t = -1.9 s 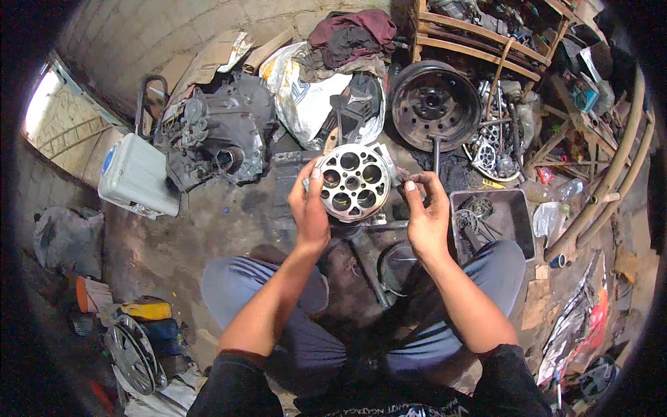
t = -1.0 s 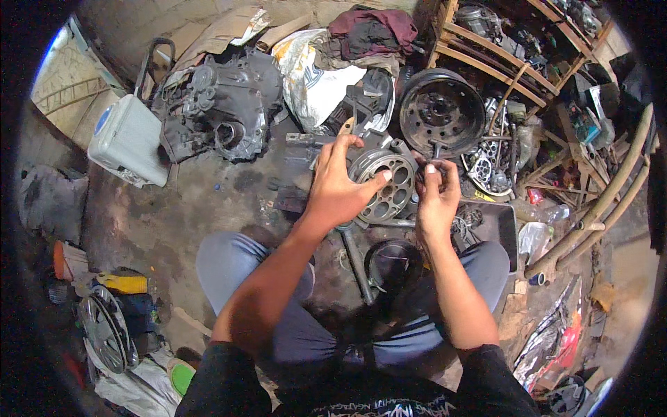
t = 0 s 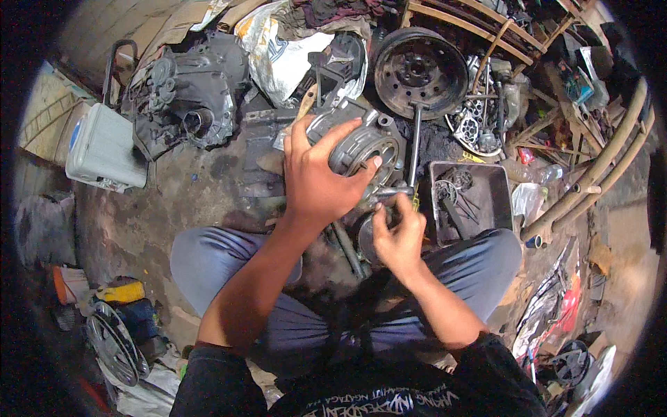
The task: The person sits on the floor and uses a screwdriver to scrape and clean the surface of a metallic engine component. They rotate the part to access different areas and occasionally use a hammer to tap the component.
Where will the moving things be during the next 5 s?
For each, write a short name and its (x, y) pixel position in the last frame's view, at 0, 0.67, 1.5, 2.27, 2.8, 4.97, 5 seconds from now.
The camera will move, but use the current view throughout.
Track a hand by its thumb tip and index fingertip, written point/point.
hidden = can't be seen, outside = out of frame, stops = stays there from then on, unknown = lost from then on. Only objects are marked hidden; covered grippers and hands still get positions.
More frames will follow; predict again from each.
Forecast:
round metal cylinder block with bore holes: (361, 152) (356, 150) (340, 135) (341, 133) (341, 134) (351, 139) (351, 139)
small thin metal scraping tool: (377, 200) (371, 201) (389, 147) (369, 168) (362, 175) (375, 176) (372, 178)
left hand: (369, 162)/(353, 121) (362, 147)/(344, 111) (329, 114)/(325, 105) (328, 115)/(321, 106) (329, 116)/(323, 107) (337, 122)/(323, 105) (337, 122)/(323, 104)
right hand: (378, 207)/(385, 207) (370, 206)/(377, 204) (392, 154)/(393, 149) (373, 175)/(374, 173) (367, 178)/(363, 173) (374, 183)/(382, 182) (371, 186)/(379, 184)

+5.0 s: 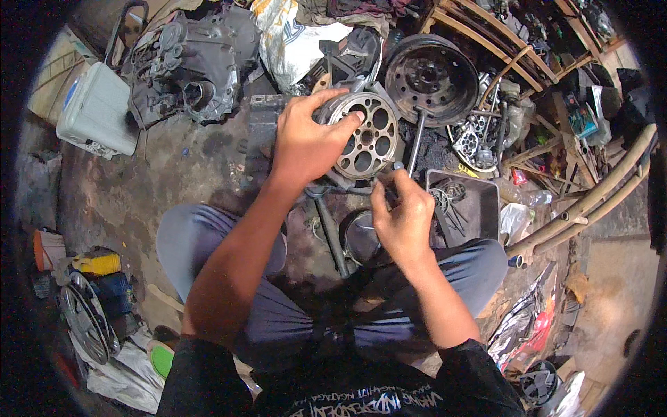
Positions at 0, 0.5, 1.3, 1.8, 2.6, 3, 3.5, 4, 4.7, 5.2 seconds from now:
round metal cylinder block with bore holes: (363, 136) (357, 132) (357, 134) (356, 137) (361, 143) (362, 140) (358, 137) (353, 130) stops
small thin metal scraping tool: (378, 178) (355, 176) (365, 180) (341, 176) (387, 179) (390, 171) (379, 178) (387, 168) (376, 173) (381, 170)
left hand: (351, 115)/(338, 95) (346, 112)/(337, 94) (340, 92)/(336, 94) (342, 101)/(340, 101) (346, 106)/(344, 97) (356, 111)/(344, 97) (350, 108)/(340, 97) (341, 102)/(334, 99) (336, 100)/(325, 97) (335, 99)/(324, 98)
right hand: (377, 186)/(385, 186) (357, 184)/(362, 179) (368, 188)/(370, 181) (350, 185)/(352, 177) (383, 187)/(395, 188) (388, 179)/(397, 181) (376, 185)/(387, 180) (383, 175)/(390, 177) (376, 175)/(383, 181) (378, 174)/(386, 182)

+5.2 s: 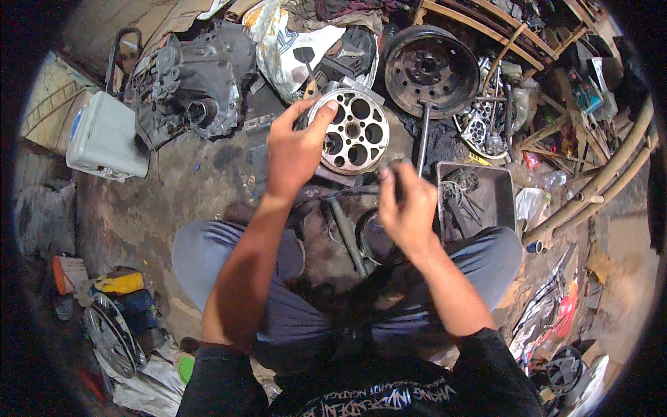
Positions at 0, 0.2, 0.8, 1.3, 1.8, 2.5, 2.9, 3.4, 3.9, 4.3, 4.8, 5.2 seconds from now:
small thin metal scraping tool: (386, 169) (395, 157) (381, 171) (387, 165) (389, 162) (392, 153) (379, 171) (395, 158) (394, 155) (378, 170) (380, 173) (396, 158)
right hand: (383, 174)/(392, 181) (389, 164)/(396, 171) (379, 177)/(387, 180) (385, 171)/(393, 175) (387, 169)/(393, 172) (389, 166)/(394, 171) (380, 179)/(387, 182) (390, 164)/(398, 166) (391, 161)/(399, 163) (377, 178)/(386, 178) (377, 179)/(387, 179) (391, 163)/(402, 161)

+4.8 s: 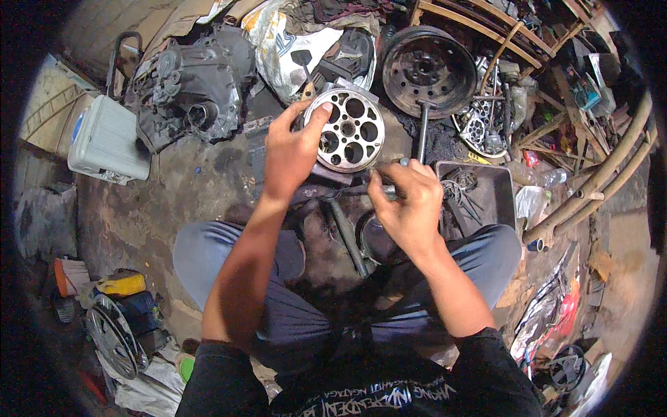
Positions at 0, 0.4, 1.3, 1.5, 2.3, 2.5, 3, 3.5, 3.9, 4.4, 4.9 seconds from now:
small thin metal scraping tool: (376, 172) (393, 157) (384, 159) (376, 169) (384, 174) (387, 174) (386, 172) (386, 170) (387, 167) (385, 174) (385, 173)
right hand: (373, 178)/(384, 178) (388, 162)/(399, 160) (381, 165)/(392, 160) (374, 177)/(386, 169) (377, 173)/(386, 168) (379, 171)/(389, 164) (382, 169)/(392, 160) (380, 171)/(389, 163) stops

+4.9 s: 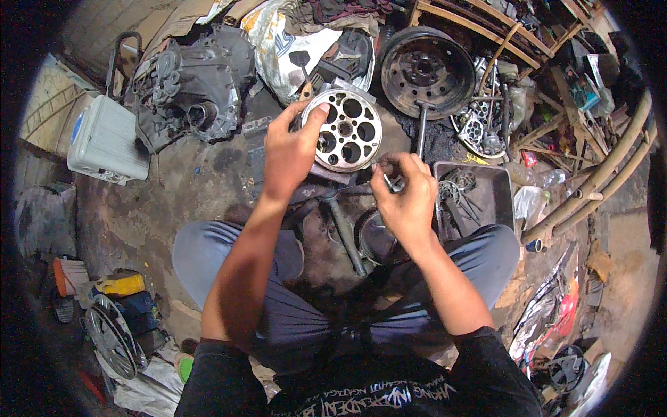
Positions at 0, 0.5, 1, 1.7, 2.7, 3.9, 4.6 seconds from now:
round metal cylinder block with bore holes: (344, 129) (344, 128) (346, 131) (351, 135) (346, 132) (355, 143) (359, 145)
small thin metal scraping tool: (382, 174) (385, 172) (384, 168) (378, 177) (410, 121) (404, 137) (396, 167)
left hand: (322, 108)/(317, 107) (322, 108)/(318, 106) (324, 107)/(318, 106) (334, 112)/(317, 105) (331, 113)/(303, 96) (354, 118)/(309, 93) (366, 121)/(336, 92)
right hand: (375, 174)/(385, 162) (378, 170)/(387, 162) (380, 169)/(386, 159) (374, 177)/(385, 174) (418, 127)/(403, 116) (410, 140)/(402, 130) (394, 169)/(401, 165)

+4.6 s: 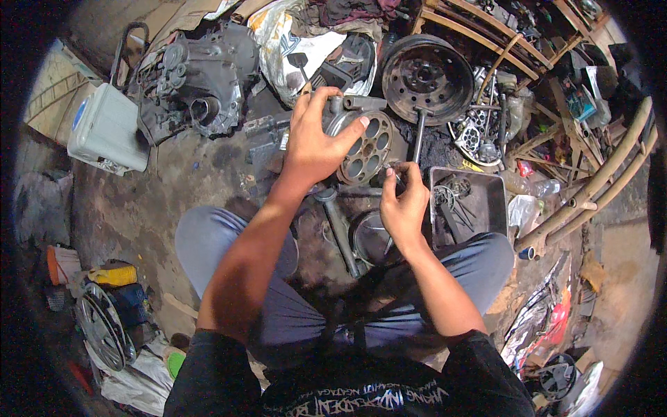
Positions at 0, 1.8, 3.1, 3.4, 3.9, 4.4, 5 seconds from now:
small thin metal scraping tool: (392, 168) (399, 159) (395, 161) (404, 156) (408, 143) (397, 161) (365, 177)
right hand: (390, 169)/(397, 166) (402, 163)/(404, 155) (392, 163)/(394, 172) (406, 156)/(404, 154) (408, 148)/(407, 145) (398, 169)/(401, 166) (368, 185)/(368, 179)

